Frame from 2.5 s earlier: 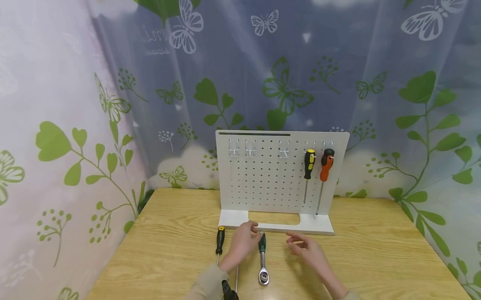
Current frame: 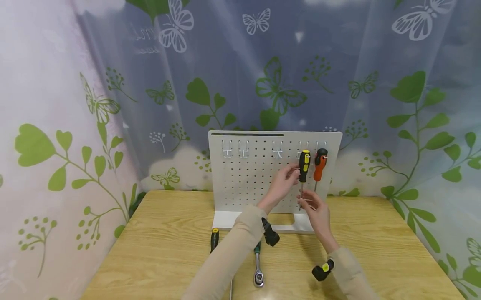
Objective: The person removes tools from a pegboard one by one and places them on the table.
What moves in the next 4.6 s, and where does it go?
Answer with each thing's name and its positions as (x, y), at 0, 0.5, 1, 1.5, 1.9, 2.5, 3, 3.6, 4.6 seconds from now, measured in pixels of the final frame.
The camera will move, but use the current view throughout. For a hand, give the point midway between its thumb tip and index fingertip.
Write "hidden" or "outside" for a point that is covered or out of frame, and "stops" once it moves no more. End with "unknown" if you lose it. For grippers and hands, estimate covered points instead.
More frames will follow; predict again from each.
black screwdriver with yellow handle patches: (303, 180) (305, 183) (306, 185) (304, 191) (298, 204) (293, 226) (291, 241) (291, 256) (290, 263)
left hand: (297, 167) (299, 169) (300, 170) (298, 174) (294, 183) (288, 203) (286, 217) (286, 232) (285, 243)
right hand: (298, 193) (299, 195) (301, 198) (298, 205) (294, 218) (290, 235) (289, 247) (290, 262) (289, 270)

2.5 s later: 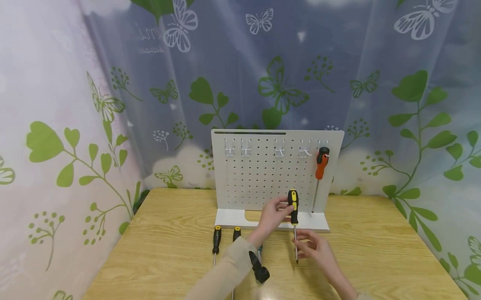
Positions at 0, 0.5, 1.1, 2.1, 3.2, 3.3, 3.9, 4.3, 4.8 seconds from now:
black screwdriver with yellow handle patches: (295, 223) (293, 239) (293, 253) (291, 260) stops
left hand: (289, 201) (288, 215) (287, 230) (287, 240) (284, 240) (284, 238) (282, 229) (284, 216) (298, 200)
right hand: (291, 232) (291, 245) (291, 259) (291, 267) (291, 267) (291, 264) (299, 251) (306, 235) (316, 212)

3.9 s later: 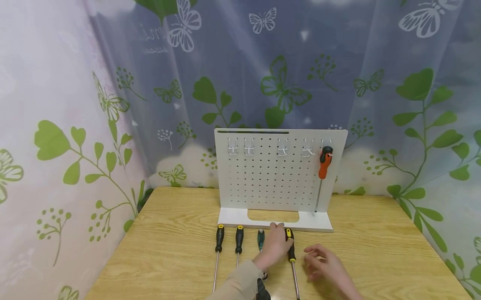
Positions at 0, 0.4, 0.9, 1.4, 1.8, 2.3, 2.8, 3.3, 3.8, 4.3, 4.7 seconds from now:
orange and black screwdriver: (322, 179) (322, 179) (322, 179) (322, 179) (322, 179) (323, 182) (323, 182) (325, 185) (329, 189) (330, 199) (328, 212)
left hand: (285, 228) (287, 216) (300, 199) (306, 186) (307, 180) (312, 172) (316, 169) (318, 171) (321, 174) (324, 182) (323, 193)
right hand: (302, 250) (309, 235) (319, 211) (320, 194) (318, 191) (317, 195) (316, 197) (319, 200) (323, 205) (323, 215) (322, 227)

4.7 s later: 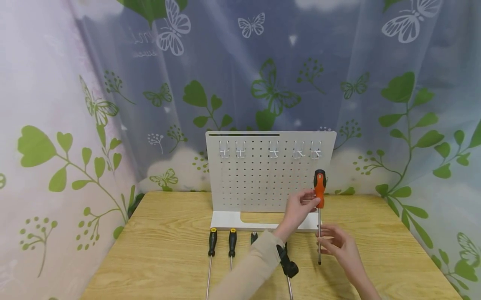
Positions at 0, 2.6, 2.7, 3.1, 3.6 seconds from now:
orange and black screwdriver: (319, 212) (321, 265) stops
left hand: (314, 194) (313, 248) stops

